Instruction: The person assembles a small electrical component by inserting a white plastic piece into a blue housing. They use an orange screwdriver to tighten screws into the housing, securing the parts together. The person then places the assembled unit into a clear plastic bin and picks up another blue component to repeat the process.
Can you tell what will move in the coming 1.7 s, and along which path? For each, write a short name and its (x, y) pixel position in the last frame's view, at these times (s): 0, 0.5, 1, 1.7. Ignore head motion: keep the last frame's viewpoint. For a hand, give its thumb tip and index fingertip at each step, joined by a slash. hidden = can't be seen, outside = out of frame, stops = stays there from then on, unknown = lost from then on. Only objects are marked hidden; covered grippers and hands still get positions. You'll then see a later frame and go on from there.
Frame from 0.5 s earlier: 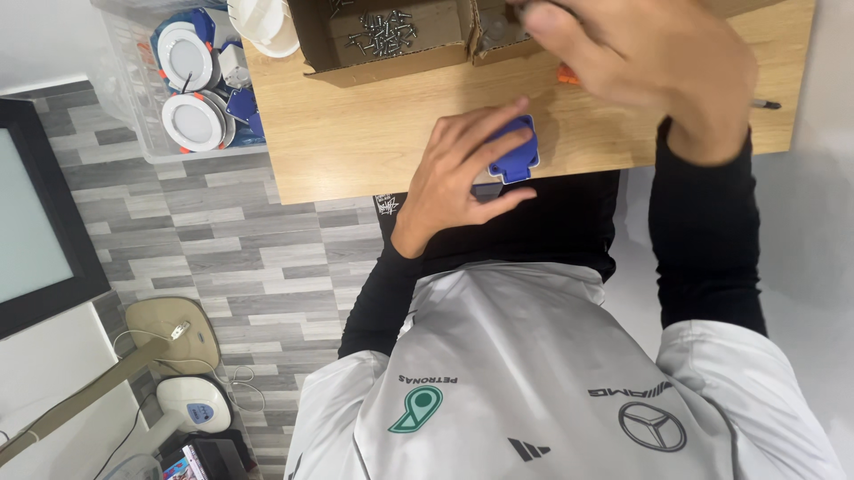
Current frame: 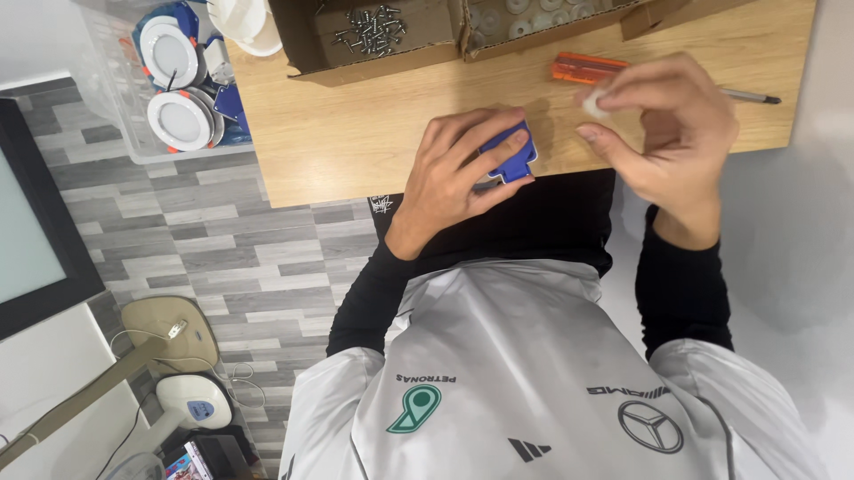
blue plastic housing: (507, 152) (511, 157) (502, 154) (497, 168)
small white plastic piece: (595, 103) (578, 141) (554, 155) hidden
left hand: (534, 174)/(523, 137) (525, 190)/(519, 141) (521, 178)/(508, 131) (517, 188)/(494, 146)
right hand: (579, 120)/(604, 102) (581, 145)/(589, 121) (553, 163)/(560, 145) (531, 171)/(540, 157)

